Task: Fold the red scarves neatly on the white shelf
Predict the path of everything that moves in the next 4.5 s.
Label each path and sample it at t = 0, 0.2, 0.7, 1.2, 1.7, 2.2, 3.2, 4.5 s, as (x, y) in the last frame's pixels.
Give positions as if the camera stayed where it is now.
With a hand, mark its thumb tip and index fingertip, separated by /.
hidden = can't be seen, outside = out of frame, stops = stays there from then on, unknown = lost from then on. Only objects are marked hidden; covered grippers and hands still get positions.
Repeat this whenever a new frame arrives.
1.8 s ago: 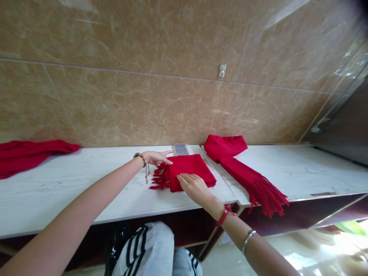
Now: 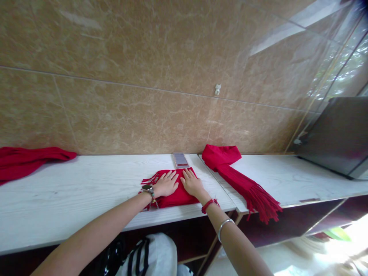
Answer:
red fringed scarf: (177, 190) (158, 192) (134, 193) (141, 191) (135, 188) (130, 187) (122, 174) (133, 184)
left hand: (178, 183)/(178, 175) (159, 186)/(160, 176) (135, 187)/(137, 176) (136, 185)/(139, 178) (160, 207)/(159, 183) (140, 182)/(141, 163) (121, 165)/(117, 160) (117, 196)/(139, 185)
right hand: (182, 178)/(183, 171) (164, 180)/(166, 173) (141, 180)/(145, 173) (156, 174)/(155, 170) (162, 171)/(158, 172) (163, 173)/(159, 174) (131, 187)/(128, 183) (173, 163)/(169, 164)

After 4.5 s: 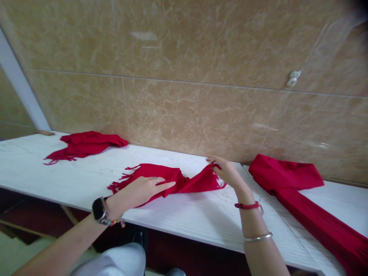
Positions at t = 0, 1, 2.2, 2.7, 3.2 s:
red fringed scarf: (170, 180) (174, 194) stops
left hand: (155, 189)/(175, 184) (170, 196)/(177, 188) (174, 192)/(180, 184) (176, 195)/(181, 183) (177, 195)/(181, 183)
right hand: (215, 168)/(209, 168) (220, 193)/(217, 184) unknown

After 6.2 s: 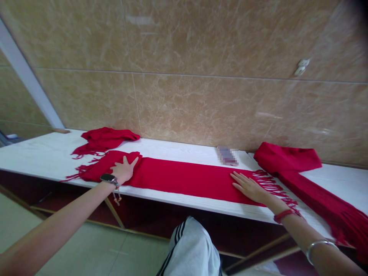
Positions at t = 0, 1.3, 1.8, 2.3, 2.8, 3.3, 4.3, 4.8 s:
red fringed scarf: (164, 176) (164, 174) (168, 183) (173, 185) (172, 172) (177, 176) (177, 176) (166, 176)
left hand: (132, 168)/(137, 158) (167, 162)/(168, 161) (163, 187)/(167, 188) (171, 192)/(173, 194) (170, 174)/(175, 171) (170, 180)/(181, 180) (167, 176)/(181, 183) (162, 164)/(165, 156)
right hand: (235, 186)/(228, 178) (240, 169)/(234, 168) (265, 202)/(260, 205) (270, 197)/(265, 200) (254, 188)/(245, 184) (268, 192)/(254, 186) (276, 189)/(265, 186) (231, 175)/(224, 174)

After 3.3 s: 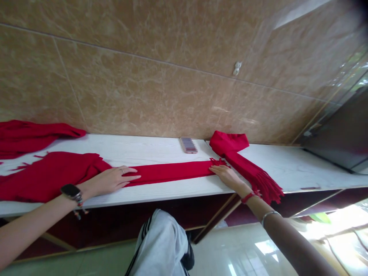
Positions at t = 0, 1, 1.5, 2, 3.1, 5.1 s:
red fringed scarf: (138, 175) (137, 174) (123, 177) (117, 181) (84, 189) (110, 179)
left hand: (129, 180)/(142, 178) (124, 176)/(141, 181) (115, 164)/(121, 154) (83, 185)/(87, 162) outside (145, 182)/(151, 172)
right hand: (218, 172)/(209, 169) (223, 169)/(217, 168) (190, 164)/(185, 163) (148, 180)/(142, 172) (159, 179)/(153, 172) (190, 177)/(186, 169)

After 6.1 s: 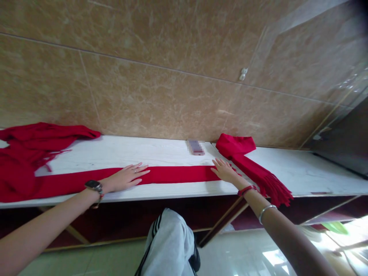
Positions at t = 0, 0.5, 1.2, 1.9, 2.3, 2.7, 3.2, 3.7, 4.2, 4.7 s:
red fringed scarf: (106, 176) (113, 181) (81, 186) (84, 184) (85, 186) (81, 186) (88, 186) (110, 181) (115, 181) (110, 179)
left hand: (140, 179)/(149, 171) (115, 175)/(119, 165) (12, 183)/(42, 179) (17, 185)/(39, 179) outside/(37, 191) (56, 188)/(73, 181) (85, 189)/(94, 177) (109, 178)/(116, 169) (112, 181)/(120, 171) (119, 181)/(125, 183)
right hand: (212, 169)/(211, 162) (165, 180)/(162, 170) (135, 187)/(130, 175) (140, 179)/(124, 181) (146, 183)/(128, 184) (137, 190)/(126, 189) (138, 193)/(128, 190) (150, 180)/(147, 170) (174, 179)/(170, 170) (170, 179)/(163, 177)

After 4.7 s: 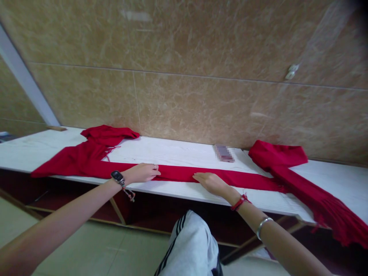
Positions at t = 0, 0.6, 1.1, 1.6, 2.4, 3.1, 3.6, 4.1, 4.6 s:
red fringed scarf: (149, 172) (149, 172) (146, 173) (142, 172) (136, 172) (155, 165) (158, 165) (159, 166) (156, 165)
left hand: (156, 175)/(160, 177) (153, 177)/(159, 178) (170, 172)/(173, 169) unknown
right hand: (199, 181)/(192, 178) (201, 179)/(194, 177) (197, 185)/(191, 177) (214, 181)/(207, 177) (192, 142)/(184, 135) (250, 163)/(235, 158) (252, 136)/(244, 141) (250, 120)/(241, 124) (256, 128)/(245, 132)

